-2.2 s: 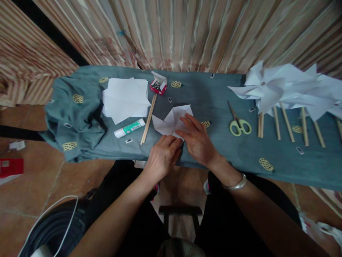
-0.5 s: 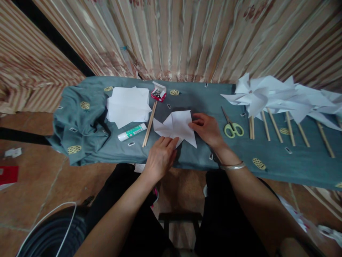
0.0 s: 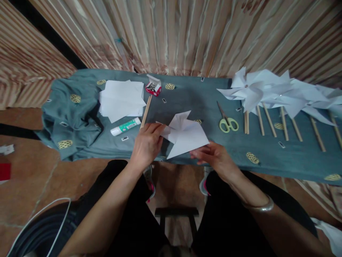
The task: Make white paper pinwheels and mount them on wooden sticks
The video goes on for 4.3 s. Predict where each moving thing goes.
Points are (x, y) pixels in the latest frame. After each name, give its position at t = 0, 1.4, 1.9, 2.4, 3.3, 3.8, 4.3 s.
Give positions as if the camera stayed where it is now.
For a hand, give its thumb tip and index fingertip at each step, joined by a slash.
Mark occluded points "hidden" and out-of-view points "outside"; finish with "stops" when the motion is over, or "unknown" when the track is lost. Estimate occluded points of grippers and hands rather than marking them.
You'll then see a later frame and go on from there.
left hand: (159, 136)/(166, 127) (182, 151)/(187, 145) (185, 155)/(191, 148) (188, 159)/(195, 148) (186, 158)/(192, 144) (184, 155)/(190, 144) (184, 153)/(189, 144)
right hand: (192, 150)/(194, 148) (200, 142)/(196, 138) (191, 139)/(186, 135) (193, 137)/(188, 134) (192, 137)/(187, 134) (190, 141)/(184, 139) (190, 142)/(184, 139)

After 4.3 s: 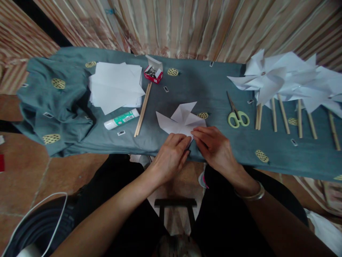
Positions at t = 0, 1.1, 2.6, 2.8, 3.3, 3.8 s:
left hand: (188, 150)/(194, 140) (187, 149)/(192, 140) (181, 135)/(186, 129) (181, 135)/(186, 130) (181, 132)/(187, 127) (183, 131)/(184, 129)

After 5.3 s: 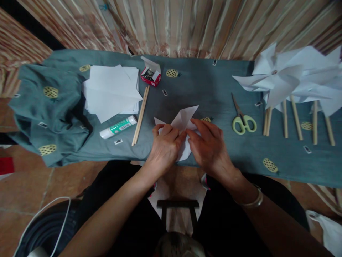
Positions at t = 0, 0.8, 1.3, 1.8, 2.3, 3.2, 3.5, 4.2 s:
white paper pinwheel without a stick: (185, 127) (185, 129) (186, 128) (183, 132) (181, 130) (177, 133) (178, 134) (174, 136)
left hand: (181, 138)/(186, 135) (183, 138)/(186, 135) (176, 136)/(185, 132) (178, 146)/(187, 141) (182, 145)/(186, 143) (149, 137)/(164, 129) (145, 131)/(161, 124) (151, 126)/(169, 115)
right hand: (190, 140)/(185, 133) (190, 141)/(188, 142) (190, 142)/(186, 142) (195, 141)/(184, 141) (194, 140)/(182, 134) (190, 141)/(176, 134) stops

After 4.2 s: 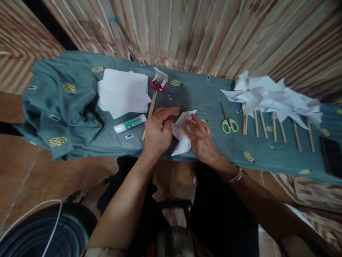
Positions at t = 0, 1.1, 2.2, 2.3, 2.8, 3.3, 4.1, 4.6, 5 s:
white paper pinwheel without a stick: (181, 131) (184, 128) (189, 124) (188, 123) stops
left hand: (167, 121)/(181, 113) (160, 124)/(172, 116) (175, 134)/(178, 119) (180, 138)/(185, 127) (184, 142)/(192, 135) stops
right hand: (189, 138)/(180, 131) (196, 135)/(186, 126) (200, 131)/(197, 127) (198, 130)/(196, 129) (192, 127)/(188, 128) (192, 127)/(189, 130) (191, 128)/(196, 113) (191, 125)/(196, 111) (190, 127)/(194, 110)

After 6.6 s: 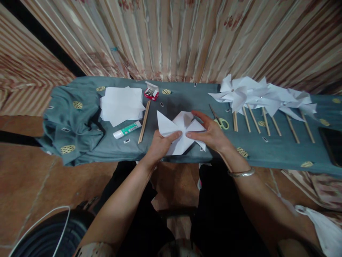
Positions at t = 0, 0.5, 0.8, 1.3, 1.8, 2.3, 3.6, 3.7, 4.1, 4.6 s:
white paper pinwheel without a stick: (183, 133) (179, 129) (175, 125) (172, 124) (172, 125) (175, 125) (174, 121) stops
left hand: (184, 132)/(180, 129) (181, 131)/(177, 128) (175, 127)/(170, 124) (173, 126)/(169, 124) (173, 127)/(168, 125) (176, 128)/(170, 124) (175, 125)/(172, 122) stops
right hand: (186, 135)/(189, 112) (181, 132)/(193, 106) (179, 131)/(183, 113) (178, 131)/(181, 131) (180, 130)/(181, 132) stops

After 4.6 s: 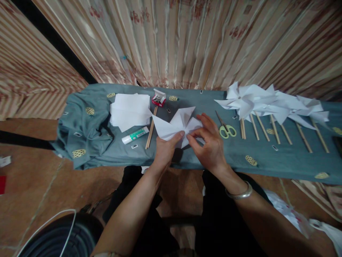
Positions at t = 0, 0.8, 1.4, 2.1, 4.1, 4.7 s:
white paper pinwheel without a stick: (183, 129) (183, 129) (183, 133) (196, 140) stops
left hand: (185, 132)/(179, 128) (184, 132)/(179, 128) (182, 134)/(178, 131) (194, 139)/(193, 135) stops
right hand: (190, 135)/(190, 139) (190, 135)/(189, 138) (220, 119)/(217, 116) (155, 99)/(155, 105) (155, 103)/(157, 107) (154, 102)/(157, 105)

